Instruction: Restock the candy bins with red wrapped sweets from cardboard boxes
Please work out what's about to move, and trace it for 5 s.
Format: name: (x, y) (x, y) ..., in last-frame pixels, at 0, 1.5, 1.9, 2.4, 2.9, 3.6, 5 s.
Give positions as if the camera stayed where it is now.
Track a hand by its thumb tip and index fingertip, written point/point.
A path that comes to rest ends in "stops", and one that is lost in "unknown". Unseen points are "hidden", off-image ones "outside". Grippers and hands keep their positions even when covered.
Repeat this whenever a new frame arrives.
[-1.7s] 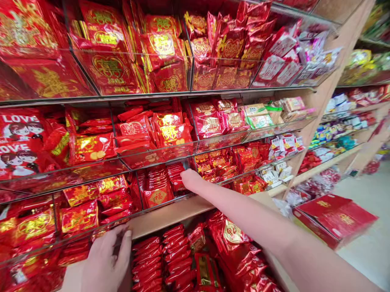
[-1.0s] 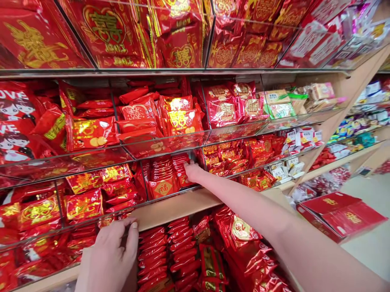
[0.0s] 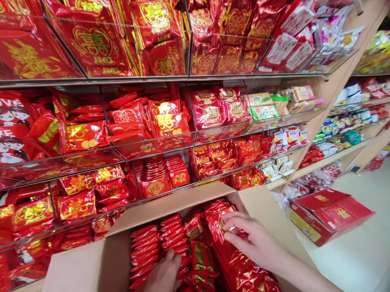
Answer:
red candy packet with gold characters: hidden (189, 267) (188, 269) (187, 273) (178, 267) hidden hidden
left hand: (171, 284)/(181, 266) (165, 251)/(172, 247) (162, 256)/(169, 254) (150, 254)/(159, 260) (139, 257)/(147, 259) (126, 220)/(125, 220) unknown
right hand: (227, 233)/(224, 236) (201, 242)/(206, 255) (205, 233)/(209, 252) (215, 234)/(208, 249) (192, 263)/(191, 239) unknown

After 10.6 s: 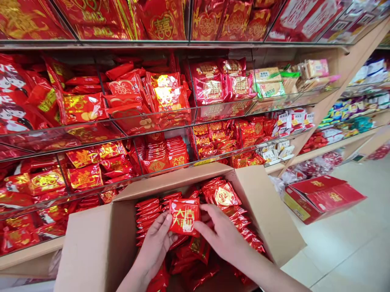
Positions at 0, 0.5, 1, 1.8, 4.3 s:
red candy packet with gold characters: (184, 217) (178, 238) (181, 228) hidden hidden
left hand: (172, 216)/(173, 214) (163, 229)/(163, 228) (161, 210)/(163, 216) (130, 189)/(131, 194) unknown
right hand: (200, 222)/(198, 210) (186, 243)/(185, 234) (196, 207)/(195, 214) (180, 144)/(179, 143) (192, 208)/(191, 215)

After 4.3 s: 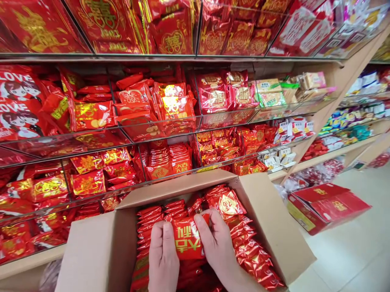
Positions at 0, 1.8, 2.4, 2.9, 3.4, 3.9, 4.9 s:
red candy packet with gold characters: hidden hidden hidden hidden (163, 241) (187, 247) (192, 244)
right hand: (198, 216)/(197, 223) (187, 160)/(187, 160) (191, 177)/(191, 178) unknown

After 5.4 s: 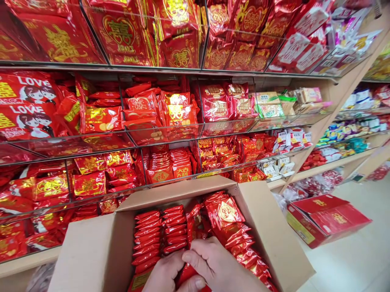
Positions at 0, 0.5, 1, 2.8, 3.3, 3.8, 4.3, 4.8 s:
red candy packet with gold characters: (189, 277) (178, 246) (185, 165) hidden hidden hidden hidden hidden
red candy packet with gold characters: hidden hidden hidden hidden hidden (169, 254) (166, 213) (164, 220)
right hand: (188, 249)/(200, 268) (189, 247)/(189, 241) (192, 163)/(188, 160) (188, 176)/(183, 169) (180, 171)/(182, 167) (182, 170)/(183, 168) (173, 189)/(173, 187) (168, 200)/(179, 209)

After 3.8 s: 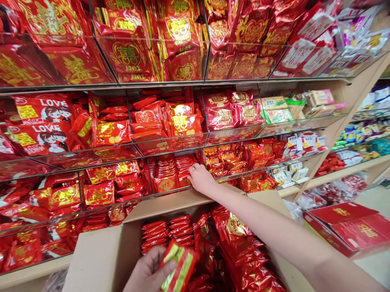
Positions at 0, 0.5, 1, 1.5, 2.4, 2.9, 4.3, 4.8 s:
red candy packet with gold characters: (177, 267) (174, 224) (172, 231) (179, 229) (239, 219) (245, 215) hidden hidden
left hand: (178, 258)/(176, 261) (173, 217)/(171, 212) (148, 213)/(159, 222) (154, 209)/(159, 219) (187, 182)/(190, 178) (185, 174)/(185, 174) (186, 180)/(187, 177) (185, 179)/(187, 177)
right hand: (189, 177)/(190, 175) (180, 199)/(180, 196) (175, 211)/(186, 220) (196, 215)/(200, 229) (250, 219)/(245, 216) (257, 210)/(260, 207) unknown

